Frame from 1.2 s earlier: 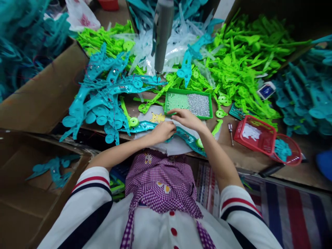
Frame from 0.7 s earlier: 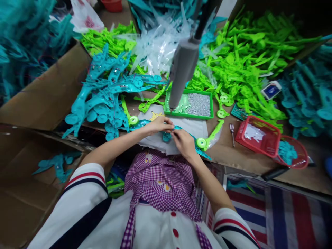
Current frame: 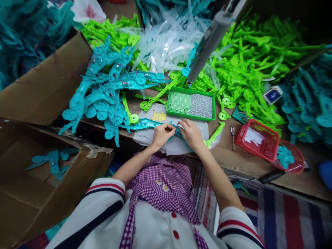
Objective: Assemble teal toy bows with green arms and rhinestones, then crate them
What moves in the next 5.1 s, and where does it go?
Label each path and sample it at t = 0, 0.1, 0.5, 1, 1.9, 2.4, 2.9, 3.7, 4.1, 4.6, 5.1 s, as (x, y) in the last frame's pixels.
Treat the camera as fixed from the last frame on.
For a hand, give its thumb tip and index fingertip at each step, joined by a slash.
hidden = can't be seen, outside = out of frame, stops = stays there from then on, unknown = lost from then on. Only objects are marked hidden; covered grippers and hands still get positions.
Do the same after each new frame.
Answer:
left hand: (175, 129)/(174, 130) (176, 130)/(174, 132) (173, 134)/(175, 132) (173, 134)/(175, 133) (171, 140)/(174, 135) (178, 127)/(178, 129) (177, 129)/(178, 129) (177, 136)/(178, 131) (181, 130)/(177, 133) (174, 136)/(177, 130) (172, 134)/(176, 129)
right hand: (180, 128)/(177, 125) (178, 127)/(175, 126) (178, 126)/(177, 128) (179, 127)/(177, 128) (176, 129)/(177, 131) (177, 128)/(177, 130) (177, 125)/(178, 127) (183, 125)/(183, 122) (197, 121)/(193, 112) (231, 125)/(226, 122) (238, 101)/(235, 96)

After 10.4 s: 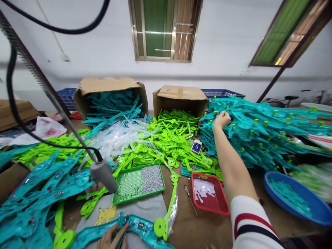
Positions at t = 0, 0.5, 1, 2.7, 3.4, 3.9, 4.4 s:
teal bow cover shell: (231, 111) (225, 92) (202, 139) (147, 178) hidden hidden (105, 235)
right hand: (223, 109)/(219, 110) (232, 108)/(232, 104) (229, 203)/(224, 202) (193, 223)/(191, 228) unknown

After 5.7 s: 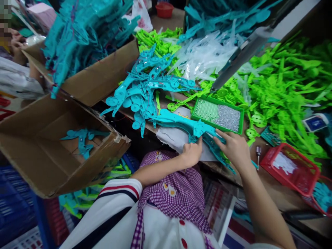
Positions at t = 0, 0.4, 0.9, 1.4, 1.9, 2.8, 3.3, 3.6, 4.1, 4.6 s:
left hand: (202, 150)/(200, 135) (204, 148)/(201, 137) (205, 149)/(202, 134) (205, 149)/(202, 134) (205, 148)/(202, 135) (184, 128)/(188, 124) stops
right hand: (214, 137)/(215, 130) (213, 139)/(214, 133) (214, 139)/(212, 132) (223, 156)/(223, 140) (227, 161)/(225, 149) (225, 162)/(225, 152) (193, 146)/(192, 135) (194, 139)/(192, 132) outside/(331, 173) (323, 184)/(320, 185)

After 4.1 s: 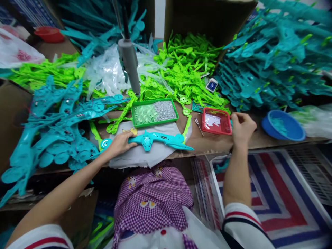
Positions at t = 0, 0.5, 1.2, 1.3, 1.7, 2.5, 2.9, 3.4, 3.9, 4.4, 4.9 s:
gray electric screwdriver: (130, 65) (130, 65) (130, 65) (130, 65) (130, 65) (130, 65) (130, 65) (130, 65) (130, 65) (149, 88) (154, 92)
right hand: (232, 115)/(231, 114) (236, 120)/(236, 121) (222, 113)/(224, 113) (188, 127)/(186, 126) (162, 138)/(163, 139) (162, 134)/(162, 133) (160, 139)/(161, 140) (161, 139)/(159, 133) (159, 132)/(161, 128) (133, 96)/(131, 97) (140, 95)/(134, 96)

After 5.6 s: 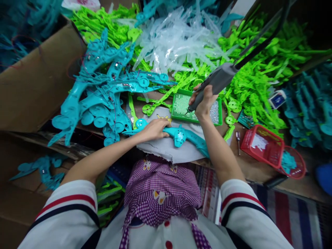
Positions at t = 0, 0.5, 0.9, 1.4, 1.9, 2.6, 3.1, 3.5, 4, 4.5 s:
gray electric screwdriver: (213, 85) (227, 83) (217, 102) (199, 114) (224, 87) (240, 85) (228, 130) (216, 144) (228, 87) (221, 87)
right hand: (208, 84)/(190, 85) (227, 81)/(206, 83) (210, 109)/(189, 110) (186, 121)/(180, 123) (214, 86)/(195, 88) (239, 87)/(208, 87) (220, 136)/(193, 128) (202, 153)/(190, 140) (227, 82)/(205, 90) (219, 84)/(202, 92)

